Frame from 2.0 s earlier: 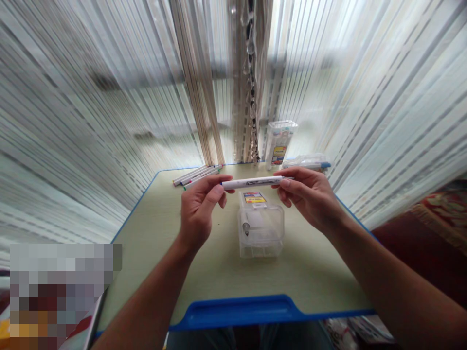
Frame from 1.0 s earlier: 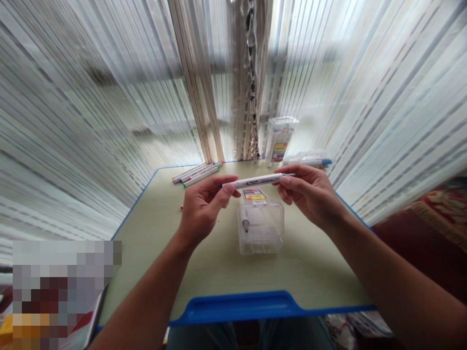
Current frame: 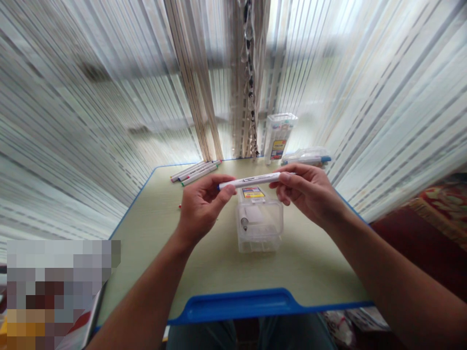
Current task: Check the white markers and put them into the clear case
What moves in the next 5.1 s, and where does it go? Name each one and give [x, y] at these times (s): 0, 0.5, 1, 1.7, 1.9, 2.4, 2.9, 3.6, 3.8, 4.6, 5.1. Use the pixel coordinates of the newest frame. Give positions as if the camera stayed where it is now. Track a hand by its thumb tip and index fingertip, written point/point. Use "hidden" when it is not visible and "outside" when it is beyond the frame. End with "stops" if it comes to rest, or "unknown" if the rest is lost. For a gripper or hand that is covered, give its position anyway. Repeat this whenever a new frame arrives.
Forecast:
left hand: [238, 187]/[237, 183] [244, 195]/[238, 186] [232, 187]/[239, 178] [241, 191]/[239, 187] [246, 198]/[238, 191] [237, 191]/[240, 183] [233, 192]/[243, 182] [249, 198]/[237, 190] [247, 195]/[239, 187] [234, 189]/[243, 180] [242, 189]/[240, 186]
right hand: [278, 177]/[277, 177] [275, 180]/[271, 175] [279, 175]/[275, 174] [276, 179]/[273, 176] [274, 182]/[271, 178] [278, 176]/[276, 174] [281, 170]/[280, 178] [275, 183]/[276, 186] [277, 178]/[279, 184] [282, 167]/[278, 174] [276, 178]/[273, 176]

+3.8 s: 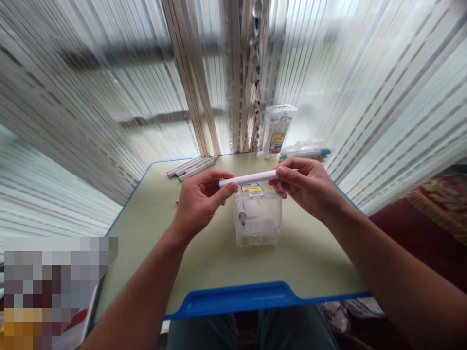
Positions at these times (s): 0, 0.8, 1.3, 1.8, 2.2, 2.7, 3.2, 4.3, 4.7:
left hand: [244, 189]/[237, 181] [231, 183]/[240, 174] [239, 183]/[237, 180] [243, 188]/[235, 185] [235, 184]/[238, 179] [228, 185]/[238, 177] [239, 186]/[237, 181] [232, 182]/[238, 175] [227, 179]/[237, 174]
right hand: [275, 171]/[278, 178] [280, 159]/[276, 167] [274, 171]/[271, 169] [272, 176]/[269, 172] [275, 171]/[275, 171] [277, 168]/[274, 165] [276, 170]/[274, 173] [280, 163]/[277, 169] [279, 165]/[275, 166]

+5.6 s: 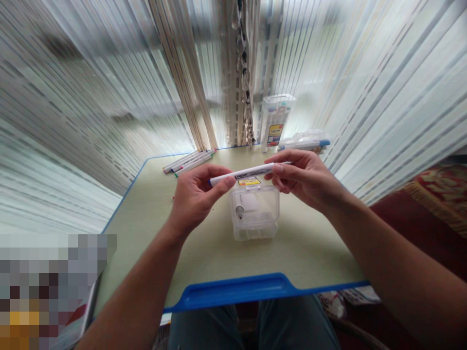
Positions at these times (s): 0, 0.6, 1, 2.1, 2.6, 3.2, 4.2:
white marker with blue end and grey cap: [248, 173] [248, 169] [248, 166] [246, 165] [248, 166] [274, 148] [271, 159]
left hand: [239, 182]/[233, 177] [231, 177]/[233, 172] [222, 171]/[234, 167] [229, 172]/[224, 156] [252, 173]/[241, 159] [296, 161]/[279, 141] [274, 173]/[282, 148]
right hand: [272, 168]/[268, 165] [274, 161]/[272, 163] [275, 155]/[274, 167] [264, 178]/[268, 167] [261, 178]/[262, 173] [272, 162]/[270, 154] [268, 165]/[266, 157]

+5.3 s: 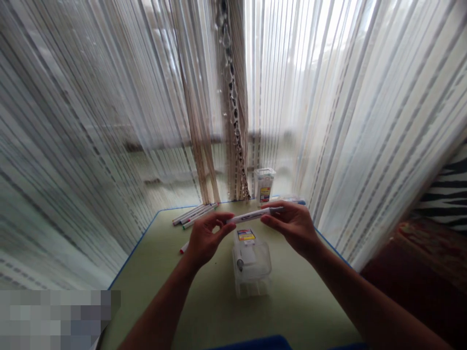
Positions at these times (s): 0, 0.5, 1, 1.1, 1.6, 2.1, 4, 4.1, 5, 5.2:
white marker with blue end and grey cap: [253, 215] [214, 232] [219, 243] [221, 237] [232, 205] [234, 204] [293, 245] [288, 248] [250, 270] [249, 268]
left hand: [235, 225]/[234, 216] [219, 225]/[224, 217] [227, 231]/[232, 222] [227, 231]/[232, 224] [226, 223]/[224, 215] [224, 221]/[225, 214] [222, 223]/[229, 217] [223, 221]/[229, 218] [236, 228]/[242, 230] [238, 230]/[245, 234]
right hand: [259, 221]/[261, 211] [207, 241]/[204, 235] [213, 246]/[211, 245] [215, 242]/[214, 240] [231, 207]/[232, 201] [237, 207]/[234, 197] [299, 250]/[298, 243] unknown

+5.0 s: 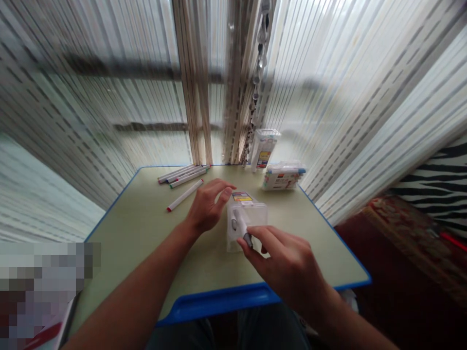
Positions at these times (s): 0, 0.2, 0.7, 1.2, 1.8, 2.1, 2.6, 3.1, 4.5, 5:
white marker with blue end and grey cap: [244, 229] [243, 228] [243, 226] [242, 224] [240, 221] stops
white marker with red ends: [185, 195] [185, 195] [185, 195] [185, 195] [185, 195] [185, 195] [185, 195] [191, 187] [246, 174] [238, 176]
left hand: [232, 189]/[237, 192] [234, 190]/[239, 196] [235, 191]/[240, 198] [236, 191]/[240, 199] [235, 192]/[240, 199] [229, 188]/[234, 195] [207, 187]/[213, 185] [190, 191]/[188, 190] [229, 180]/[229, 180] [223, 178]/[222, 173]
right hand: [245, 241]/[247, 243] [242, 237]/[246, 240] [241, 238]/[242, 232] [241, 239]/[242, 226] [244, 249]/[243, 223] [263, 193]/[263, 192] [258, 175]/[252, 187] [256, 175]/[250, 188] [264, 167]/[264, 170] [257, 170]/[257, 175]

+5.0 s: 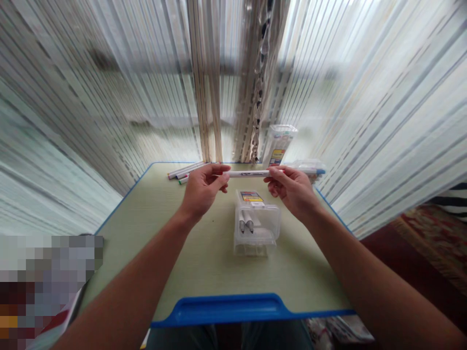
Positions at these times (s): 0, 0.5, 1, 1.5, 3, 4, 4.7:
left hand: [232, 176]/[231, 171] [238, 179]/[237, 174] [237, 178]/[237, 175] [235, 177]/[239, 177] [236, 176]/[236, 174] [231, 172]/[233, 172] [241, 180]/[235, 178]
right hand: [270, 168]/[269, 174] [269, 172]/[266, 173] [266, 178]/[266, 173] [266, 176]/[268, 178] [270, 172]/[267, 172] [276, 166]/[267, 168] [265, 177]/[265, 176]

